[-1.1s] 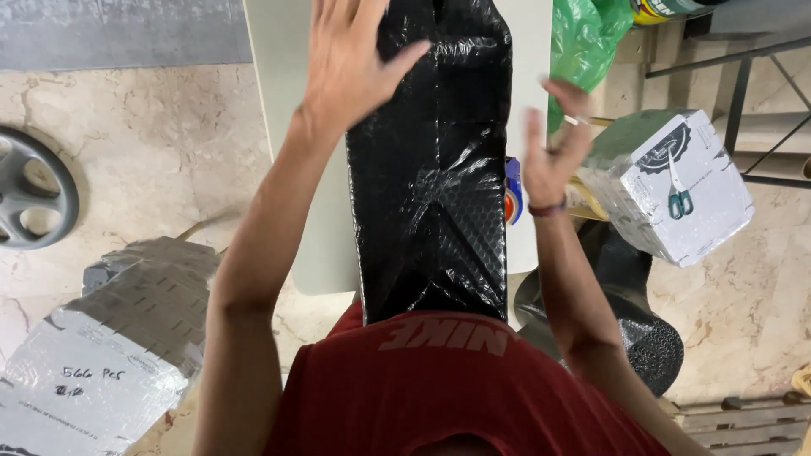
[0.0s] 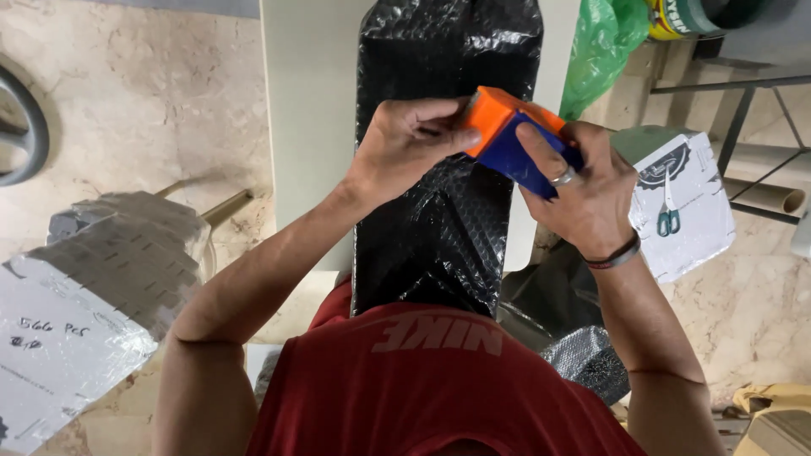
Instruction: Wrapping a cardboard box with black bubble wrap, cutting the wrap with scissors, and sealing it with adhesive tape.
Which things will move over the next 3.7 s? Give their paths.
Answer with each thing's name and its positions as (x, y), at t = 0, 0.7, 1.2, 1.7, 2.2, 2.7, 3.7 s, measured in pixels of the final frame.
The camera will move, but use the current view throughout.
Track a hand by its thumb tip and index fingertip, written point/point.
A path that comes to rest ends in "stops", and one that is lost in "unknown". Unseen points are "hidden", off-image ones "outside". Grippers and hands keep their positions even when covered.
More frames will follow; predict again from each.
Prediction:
orange and blue tape dispenser: (522, 142) (571, 151) (545, 186) (529, 238) (533, 205) (504, 206) (521, 94)
left hand: (474, 146)/(477, 117) (473, 142)/(465, 81) (539, 168)/(537, 103) (491, 210)/(487, 184) (419, 148)/(477, 182) (438, 165)/(450, 162) (445, 63)/(433, 65)
right hand: (530, 162)/(530, 129) (585, 175)/(561, 146) (565, 207)/(531, 131) (556, 242)/(508, 176) (550, 234)/(551, 178) (508, 232)/(517, 190) (522, 132)/(524, 67)

